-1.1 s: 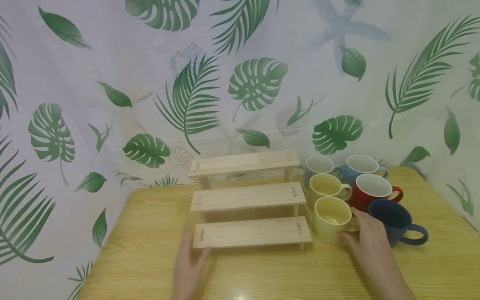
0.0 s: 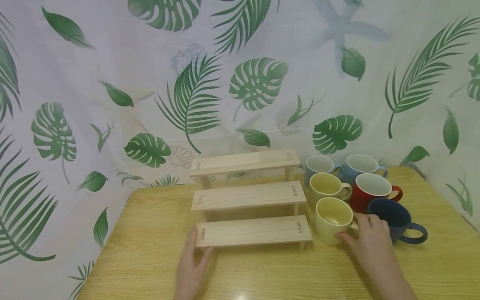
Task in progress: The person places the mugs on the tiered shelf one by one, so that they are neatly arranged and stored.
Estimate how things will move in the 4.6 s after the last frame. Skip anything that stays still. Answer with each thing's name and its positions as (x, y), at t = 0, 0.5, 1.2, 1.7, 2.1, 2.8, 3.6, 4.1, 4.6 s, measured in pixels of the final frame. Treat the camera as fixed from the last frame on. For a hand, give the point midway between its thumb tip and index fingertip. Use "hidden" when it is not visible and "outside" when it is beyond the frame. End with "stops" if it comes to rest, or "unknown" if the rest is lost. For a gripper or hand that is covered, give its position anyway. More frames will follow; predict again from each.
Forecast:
pale yellow mug: (333, 220) (333, 220) (332, 220) (332, 221) (335, 214) (328, 214) (308, 219) (289, 219) (251, 222)
right hand: (343, 219) (342, 221) (340, 232) (343, 233) (344, 227) (340, 227) (322, 227) (305, 222) (273, 222)

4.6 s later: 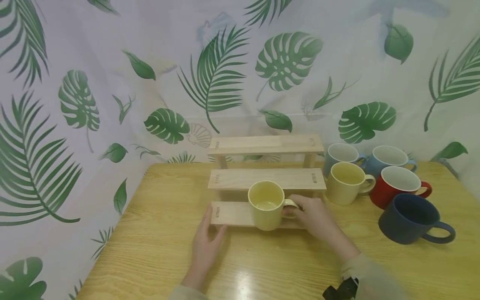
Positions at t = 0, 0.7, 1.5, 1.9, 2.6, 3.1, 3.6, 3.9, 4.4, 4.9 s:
pale yellow mug: (266, 205) (238, 204) stops
right hand: (289, 207) (266, 205) (275, 204) (301, 209) (367, 207) (407, 207) (422, 216) (418, 225) stops

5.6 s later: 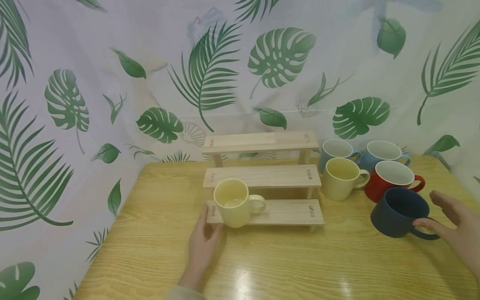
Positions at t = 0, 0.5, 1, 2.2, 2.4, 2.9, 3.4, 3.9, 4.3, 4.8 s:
pale yellow mug: (233, 203) (233, 203) (233, 203) (232, 207) (228, 207) (221, 145) (223, 127) (229, 126) stops
right hand: (416, 198) (364, 196) (280, 195) (256, 202) (254, 200) (247, 146) (246, 128) (250, 125) (250, 124) (262, 130)

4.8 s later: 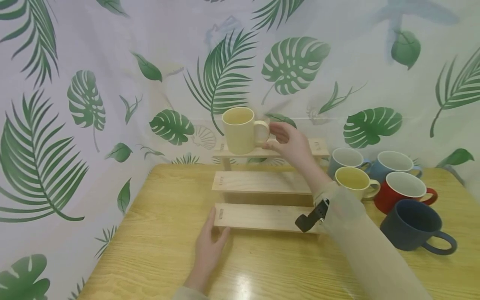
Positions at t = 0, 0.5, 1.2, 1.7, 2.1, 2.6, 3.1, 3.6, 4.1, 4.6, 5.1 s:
dark blue mug: (411, 224) (411, 224) (411, 224) (411, 224) (411, 224) (412, 226) (411, 225) (397, 225) (381, 224) (373, 220) (356, 192)
right hand: (272, 135) (308, 155) (362, 185) (407, 205) (420, 222) (416, 228) (415, 231) (404, 232) (392, 230) (387, 226) (371, 198)

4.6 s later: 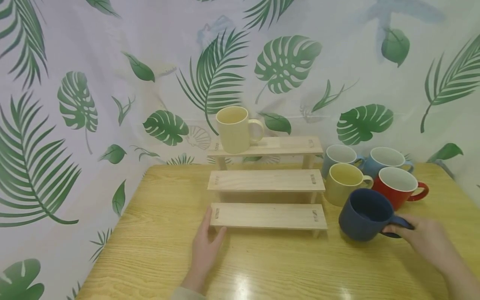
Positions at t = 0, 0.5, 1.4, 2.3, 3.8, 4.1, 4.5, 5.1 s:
dark blue mug: (366, 215) (349, 188) (296, 134) (289, 128) stops
right hand: (380, 221) (364, 194) (313, 140) (304, 130) (332, 155) (343, 167) (346, 173) (346, 176)

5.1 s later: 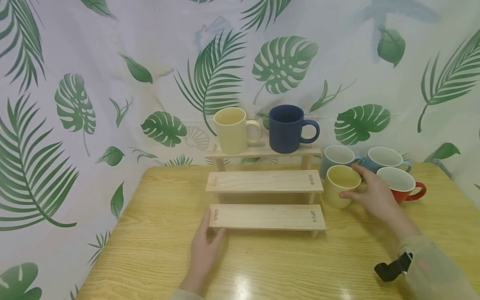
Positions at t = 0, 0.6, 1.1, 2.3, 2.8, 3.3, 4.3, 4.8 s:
pale yellow mug: (341, 187) (342, 190) (342, 192) (349, 194) (352, 184) (342, 174) (297, 168) (278, 169)
right hand: (344, 176) (350, 183) (350, 193) (362, 195) (367, 188) (359, 178) (315, 172) (299, 170)

